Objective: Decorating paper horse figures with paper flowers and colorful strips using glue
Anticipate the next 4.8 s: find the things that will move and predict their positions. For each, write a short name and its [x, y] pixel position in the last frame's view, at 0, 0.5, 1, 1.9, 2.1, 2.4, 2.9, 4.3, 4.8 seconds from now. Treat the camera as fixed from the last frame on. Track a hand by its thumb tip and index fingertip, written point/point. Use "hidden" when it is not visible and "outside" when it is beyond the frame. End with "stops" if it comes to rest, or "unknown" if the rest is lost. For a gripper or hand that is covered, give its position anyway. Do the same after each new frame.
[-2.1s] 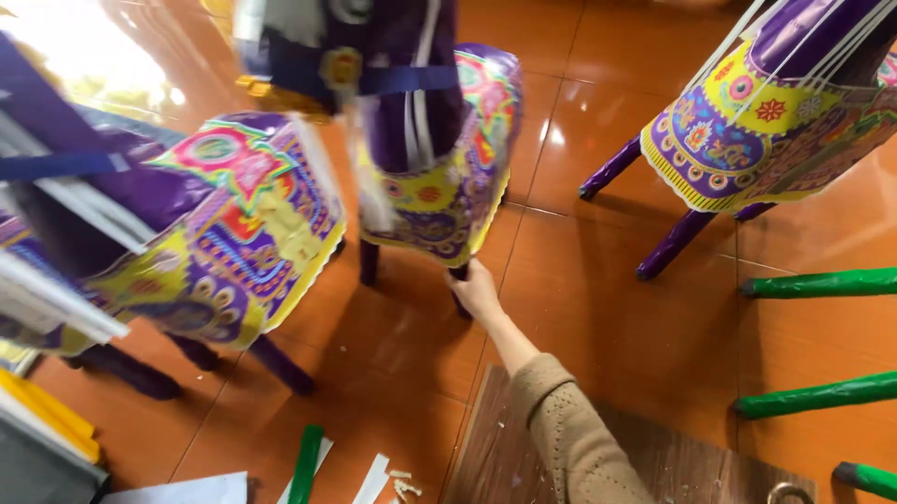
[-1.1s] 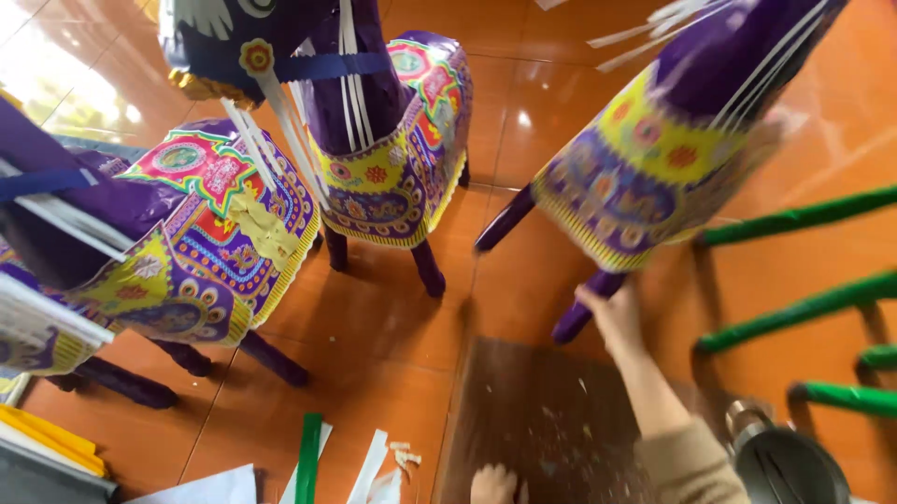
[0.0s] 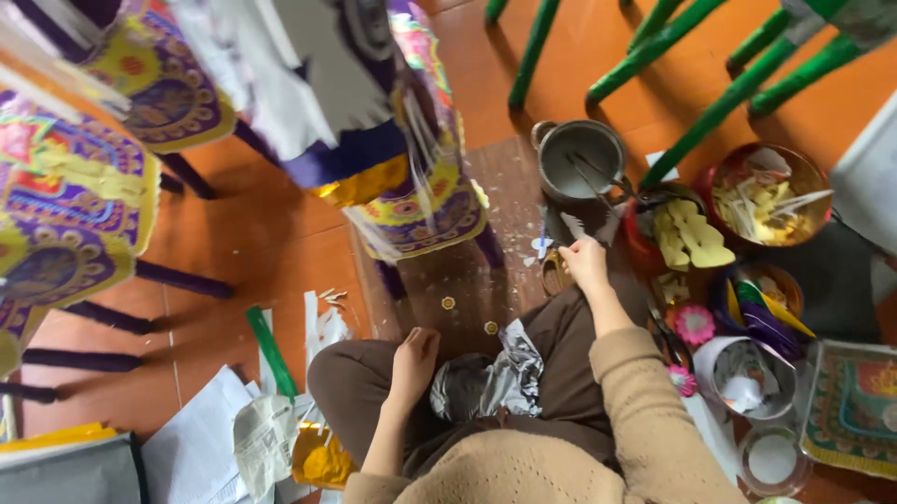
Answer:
purple paper horse with yellow crest: [392, 154] [392, 154] [392, 154] [389, 172] [391, 175] [396, 176] [392, 173] [438, 119] [421, 120]
blue and white pen: [544, 235] [543, 227] [584, 169] outside outside outside outside hidden hidden
left hand: [436, 339]/[438, 339] [412, 318]/[417, 313] [339, 235]/[272, 157] [330, 176]/[278, 101] [336, 176]/[286, 103] [348, 185]/[296, 102] [350, 177]/[295, 103] [408, 280]/[396, 266] [376, 284]/[370, 260]
right hand: [555, 248]/[559, 252] [537, 238]/[545, 245] [603, 193]/[603, 182] unknown

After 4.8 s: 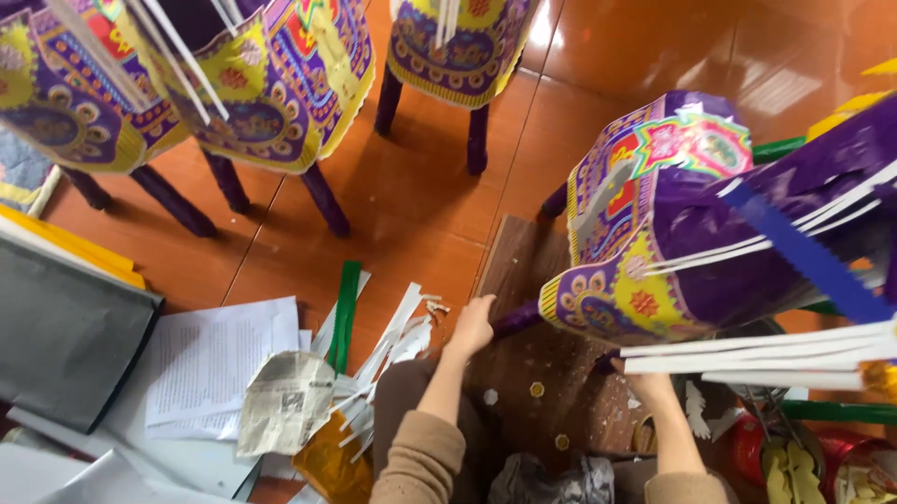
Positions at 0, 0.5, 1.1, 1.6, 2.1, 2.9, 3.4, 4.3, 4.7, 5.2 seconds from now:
purple paper horse with yellow crest: [687, 238] [672, 261] [666, 241] stops
purple paper ear: hidden hidden hidden outside outside outside [639, 465] [540, 399] [560, 405] [630, 460]
left hand: [487, 320]/[495, 294] [499, 302]/[501, 287] [577, 416]/[582, 407] [630, 467]/[627, 453] [614, 466]/[614, 451] outside [621, 463]/[623, 467] [524, 396]/[530, 383] [548, 401]/[546, 395] [606, 444]/[614, 436]
right hand: [605, 355]/[620, 351] [620, 387]/[628, 377] outside outside outside outside [641, 472]/[647, 475] [711, 341]/[722, 324] [723, 368]/[730, 356] [667, 479]/[663, 474]

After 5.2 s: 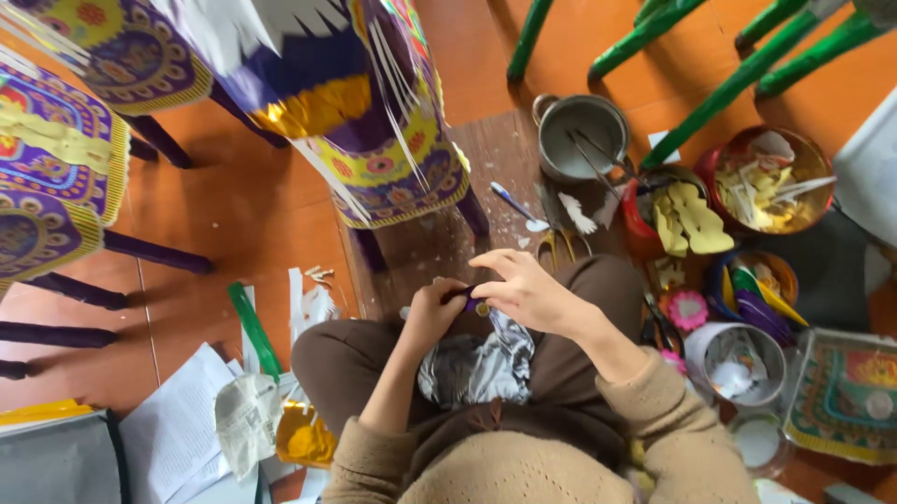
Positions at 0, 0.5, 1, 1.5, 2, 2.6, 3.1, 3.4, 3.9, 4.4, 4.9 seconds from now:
purple paper ear: [468, 298] [491, 334] [492, 314] [497, 306] [520, 303] [447, 287] [435, 280] [442, 286] [449, 303] [453, 284] [457, 284]
small gold foil strip: hidden hidden hidden [667, 269] [630, 280] [478, 274] [480, 274] [464, 297] [453, 300] hidden hidden
small gold foil strip: hidden hidden hidden hidden hidden hidden [474, 291] [471, 289] [466, 286] [475, 323] [471, 318]
left hand: [462, 297]/[467, 287] [482, 336]/[490, 337] [486, 325]/[494, 324] [490, 320]/[499, 316] [514, 316]/[524, 312] [458, 293]/[471, 278] [432, 296]/[444, 280] [434, 305]/[435, 280] [455, 306]/[452, 292] [445, 292]/[450, 287] [451, 294]/[455, 286]
right hand: [486, 294]/[476, 293] [512, 330]/[517, 333] [653, 276]/[651, 272] [668, 285]/[658, 275] [626, 286]/[633, 270] [490, 300]/[491, 275] [475, 295]/[480, 280] [485, 311]/[470, 300] [467, 295]/[468, 247] [468, 324]/[455, 295] [461, 327]/[454, 291]

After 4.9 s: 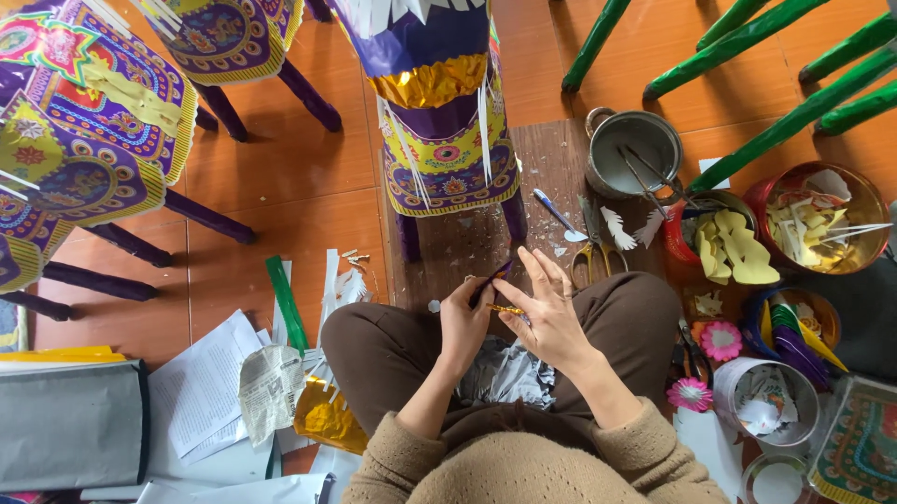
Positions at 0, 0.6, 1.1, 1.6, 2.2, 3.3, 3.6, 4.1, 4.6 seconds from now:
purple paper ear: [493, 277] [493, 284] [494, 292] [505, 278] [524, 292] stops
purple paper ear: hidden hidden hidden hidden [461, 298] [477, 282] [476, 288] [464, 255] [490, 273]
small gold foil strip: hidden hidden hidden [502, 278] [536, 287] [536, 287] [536, 287] [536, 287] hidden
small gold foil strip: [507, 309] [511, 306] [511, 306] [533, 279] hidden hidden hidden [522, 258] [511, 286]
left hand: [489, 285]/[493, 278] [490, 290]/[494, 285] [488, 298]/[495, 288] [495, 287]/[500, 276] [476, 310]/[467, 292] [473, 286]/[484, 276] [459, 289]/[474, 281] [455, 273]/[468, 264] [482, 289]/[496, 291]
right hand: [498, 317]/[493, 282] [502, 313]/[502, 279] [503, 312]/[504, 282] [523, 284]/[527, 258] [578, 174]/[597, 161] [515, 295]/[485, 288] [526, 291]/[495, 288] [522, 269]/[521, 241] [511, 284]/[515, 264]

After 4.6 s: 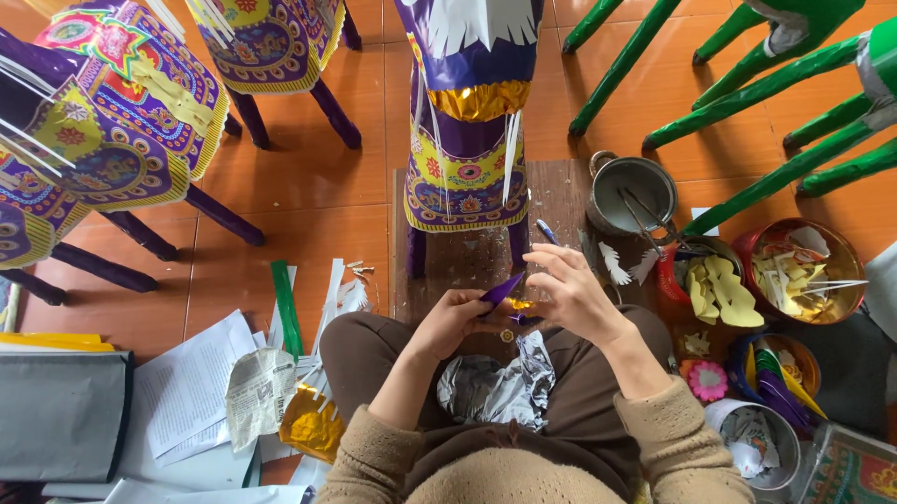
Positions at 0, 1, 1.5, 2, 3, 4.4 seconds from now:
purple paper ear: [502, 290] [495, 298] [514, 293] [509, 301] [504, 310] [501, 318]
small gold foil strip: [520, 304] [506, 296] [517, 292] [511, 299] [506, 309] [501, 322]
left hand: [493, 304]/[506, 307] [494, 304]/[504, 289] [505, 306]/[508, 295] [498, 312]/[503, 304] [500, 318]/[503, 314] [494, 332]/[499, 322]
right hand: [519, 302]/[525, 283] [511, 293]/[518, 290] [514, 300]/[546, 238] [509, 309]/[532, 250] [513, 308]/[533, 260] [510, 310]/[529, 265]

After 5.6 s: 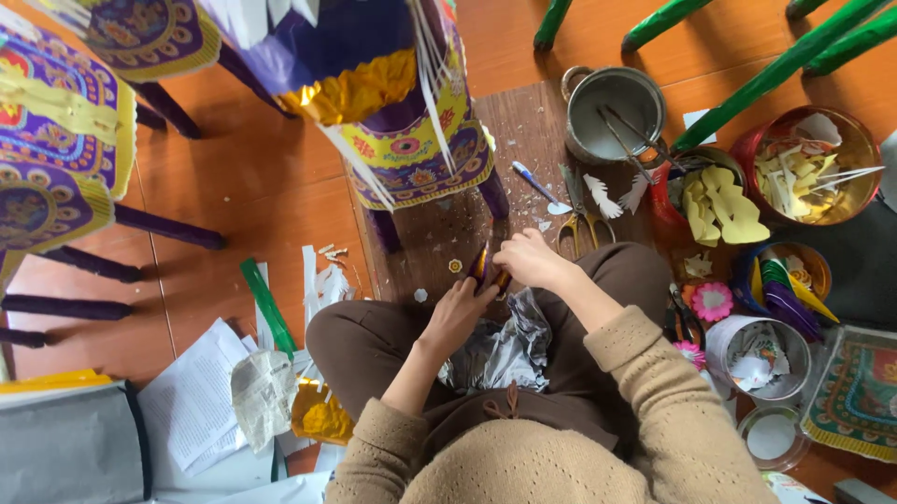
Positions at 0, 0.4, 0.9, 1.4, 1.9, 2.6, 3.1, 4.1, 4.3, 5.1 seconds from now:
purple paper ear: [502, 276] [489, 272] [474, 268] [457, 268] [442, 234] [425, 242] [448, 247] [436, 244] [434, 247] [427, 251]
purple paper ear: [481, 265] [473, 272] [463, 272] [450, 266] [433, 232] [416, 240] [440, 244] [429, 241] [425, 242] [417, 247]
small gold foil strip: [503, 279] [493, 269] [475, 265] hidden hidden hidden hidden hidden hidden hidden
small gold foil strip: [481, 262] [472, 269] [462, 270] hidden hidden hidden hidden hidden hidden hidden
thin glue applicator stick: [624, 144] [608, 152] [590, 160] [593, 155] [515, 243] [496, 277] [547, 215] [537, 210] [498, 279] [500, 281]
left hand: [477, 307]/[492, 292] [484, 307]/[475, 304] [482, 298]/[470, 309] [462, 279]/[467, 284] [446, 249]/[452, 250] [435, 258]/[444, 257] [440, 265]/[448, 267] [429, 260]/[439, 263] [428, 267]/[436, 273] [420, 270]/[424, 280]
right hand: [504, 265]/[500, 268] [585, 175]/[604, 159] [589, 193]/[592, 174] [596, 191]/[583, 177] [573, 274]/[558, 257] [555, 296]/[538, 278] [590, 247]/[576, 232] [577, 253]/[562, 241] [555, 290]/[539, 281] [552, 297]/[539, 284]

